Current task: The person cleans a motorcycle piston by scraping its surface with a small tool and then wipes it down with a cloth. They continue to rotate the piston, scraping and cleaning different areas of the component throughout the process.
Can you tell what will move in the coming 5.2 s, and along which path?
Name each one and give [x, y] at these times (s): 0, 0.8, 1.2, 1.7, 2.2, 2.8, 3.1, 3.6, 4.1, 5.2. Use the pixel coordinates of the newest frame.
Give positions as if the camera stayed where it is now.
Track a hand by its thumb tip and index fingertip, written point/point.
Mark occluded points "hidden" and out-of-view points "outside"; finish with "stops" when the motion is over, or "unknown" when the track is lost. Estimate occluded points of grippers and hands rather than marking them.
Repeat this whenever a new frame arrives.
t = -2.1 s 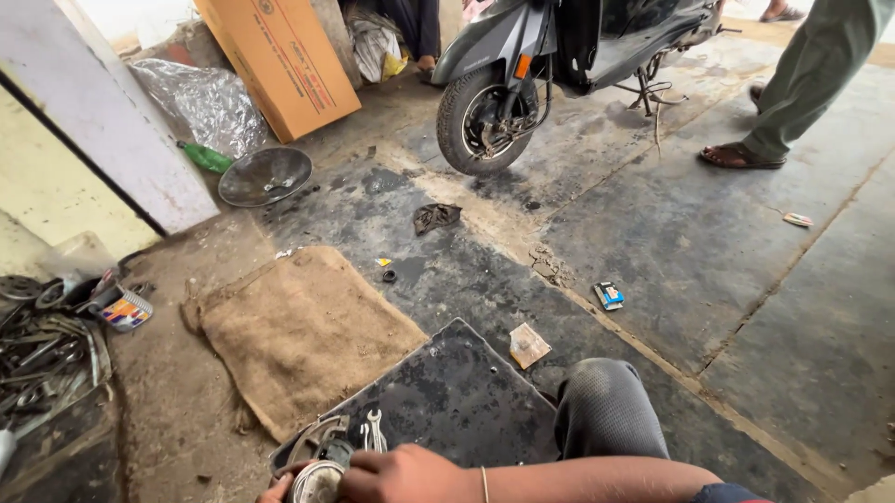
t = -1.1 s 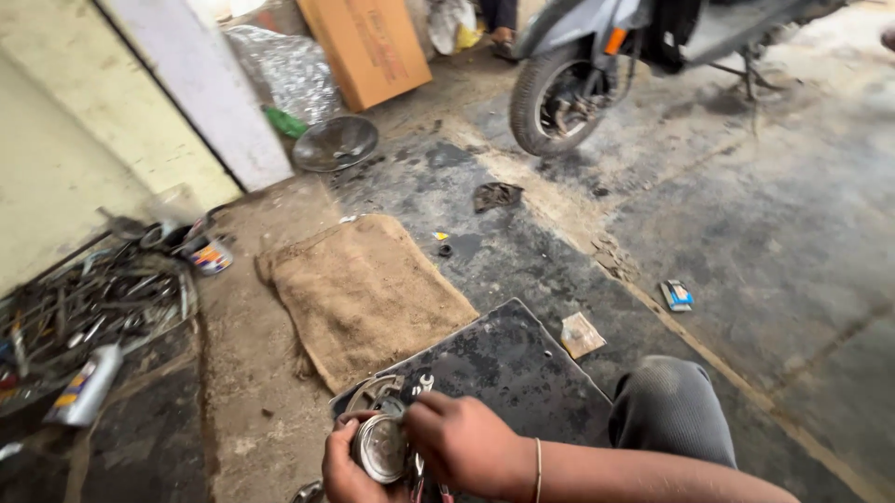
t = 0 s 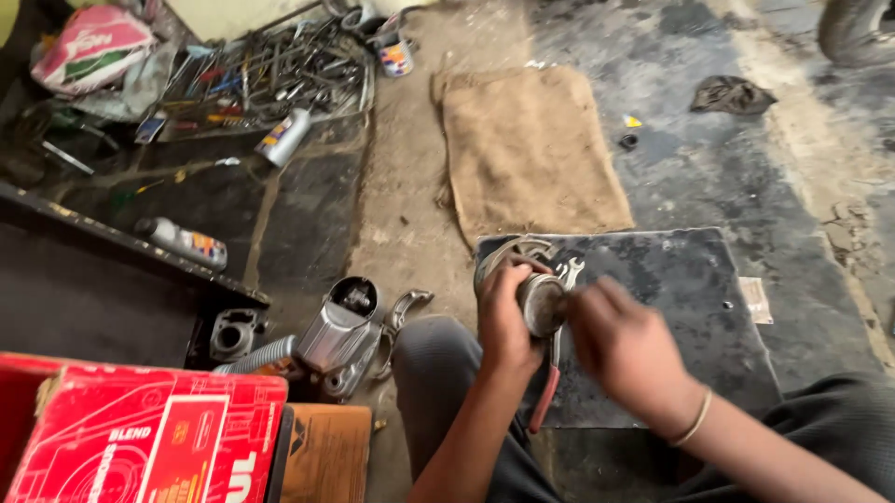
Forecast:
small folded sandpaper scraper: [562, 302] [551, 312] [550, 323] [545, 330] [544, 319] [544, 315] [546, 309] [546, 306] [546, 302] [554, 290]
right hand: [567, 341]/[563, 323] [555, 333]/[558, 322] [560, 332]/[560, 321] [558, 345]/[554, 331] [550, 338]/[552, 325] [551, 330]/[551, 314] [552, 326]/[554, 314] [553, 321]/[557, 315] [551, 316]/[558, 311] [549, 301]/[562, 317]

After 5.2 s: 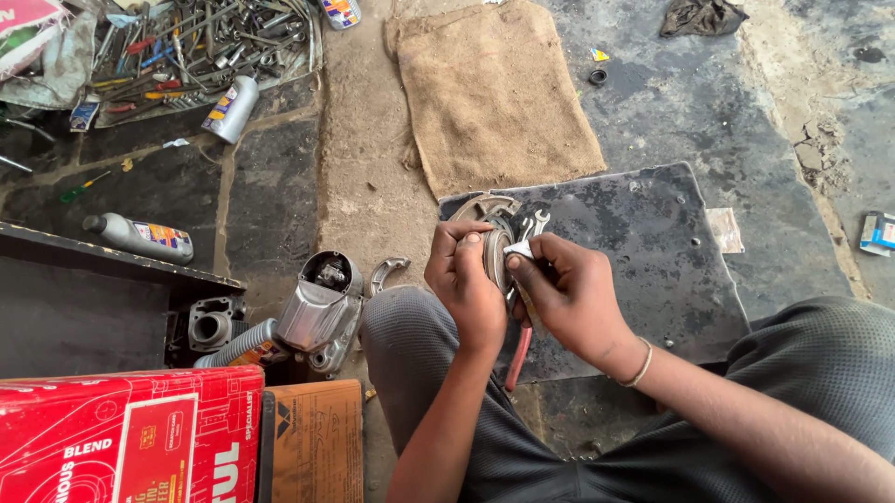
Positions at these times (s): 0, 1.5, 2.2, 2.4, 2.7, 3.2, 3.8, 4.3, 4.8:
round metal piston: [496, 260] [498, 272] stops
small folded sandpaper scraper: [517, 250] [504, 287] [522, 261] [523, 260] [525, 261] [528, 262] [527, 264] [527, 267] [519, 273]
right hand: [513, 262]/[528, 278] [526, 293]/[527, 282] [525, 285]/[529, 274] [530, 278]/[532, 268] [533, 281]/[534, 269] [533, 279]/[535, 269] [534, 281]/[536, 271] [531, 285]/[532, 273] [526, 292]/[529, 278]

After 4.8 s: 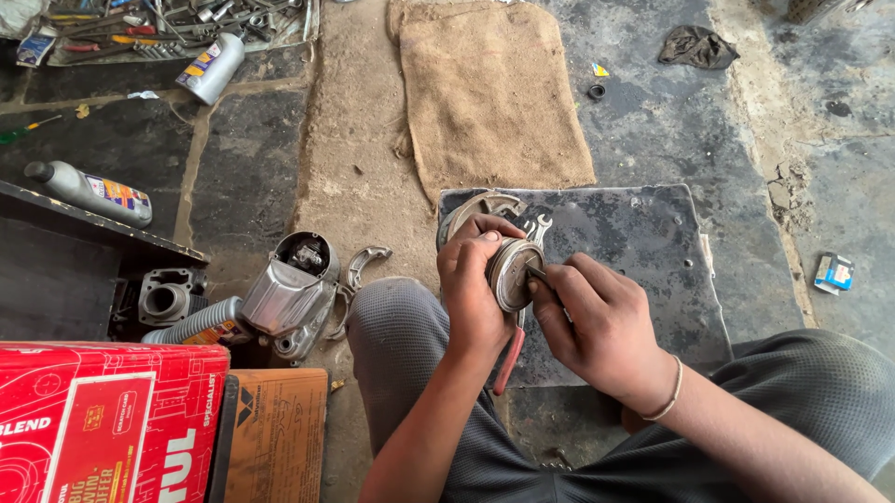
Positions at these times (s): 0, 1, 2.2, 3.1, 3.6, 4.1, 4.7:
small folded sandpaper scraper: [536, 272] [528, 277] [518, 274] [512, 282] [500, 299] [506, 300] hidden
right hand: [540, 292]/[546, 279] [536, 303]/[535, 281] [549, 311]/[526, 271] [540, 317]/[516, 281] [532, 333]/[510, 293] [535, 327]/[515, 299] [559, 276]/[539, 251]

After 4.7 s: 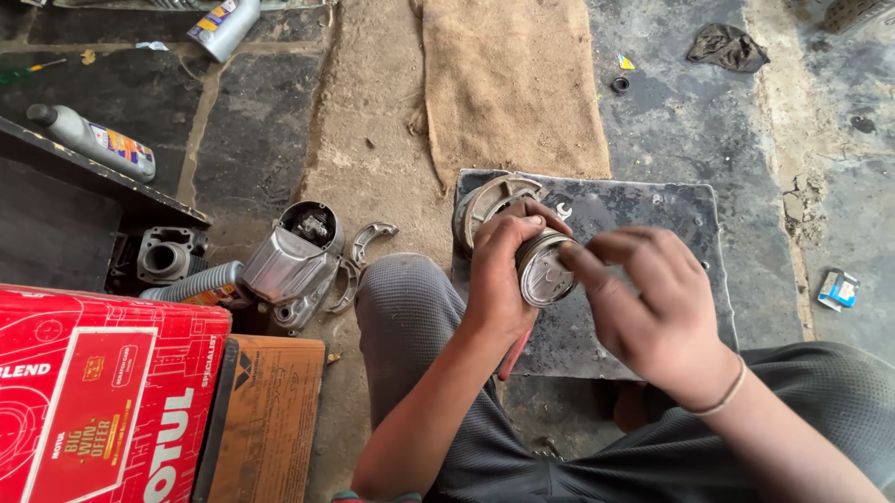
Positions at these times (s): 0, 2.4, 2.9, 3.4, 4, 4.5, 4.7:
round metal piston: [545, 270] hidden hidden [481, 238] [503, 237] [483, 236] [476, 236]

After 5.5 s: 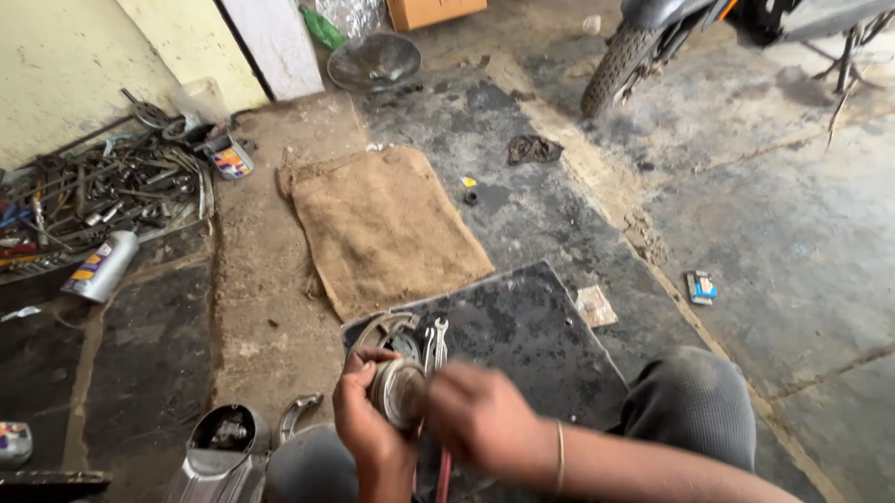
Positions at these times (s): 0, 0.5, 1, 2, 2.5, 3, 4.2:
left hand: [364, 369]/[384, 355] [372, 368]/[391, 358] [373, 372]/[393, 362] [381, 370]/[404, 360] stops
right hand: [431, 422]/[429, 408] [431, 414]/[421, 397] [431, 419]/[424, 409] [449, 398]/[439, 404] [443, 397]/[424, 396] [431, 397]/[419, 396] [428, 390]/[435, 387]

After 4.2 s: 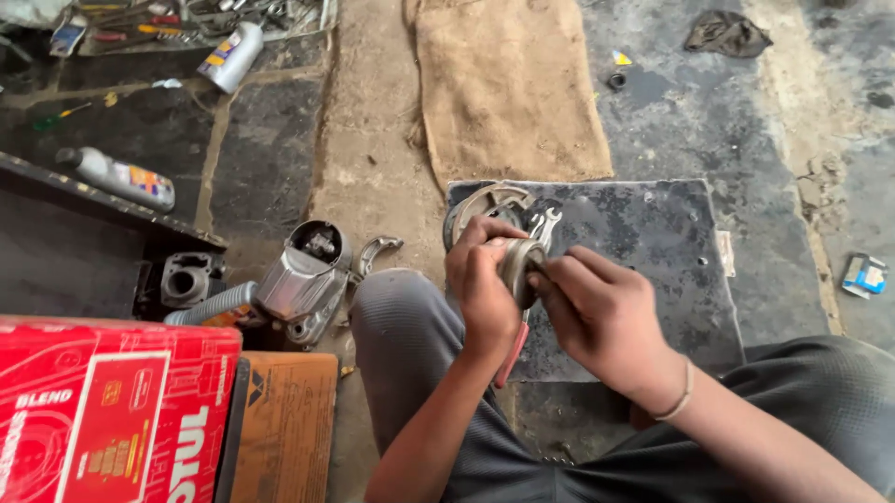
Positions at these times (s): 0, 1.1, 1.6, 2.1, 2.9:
right hand: [542, 277]/[552, 278] [543, 287]/[546, 282] [550, 278]/[559, 280] [558, 290]/[562, 285] [549, 278]/[549, 270]

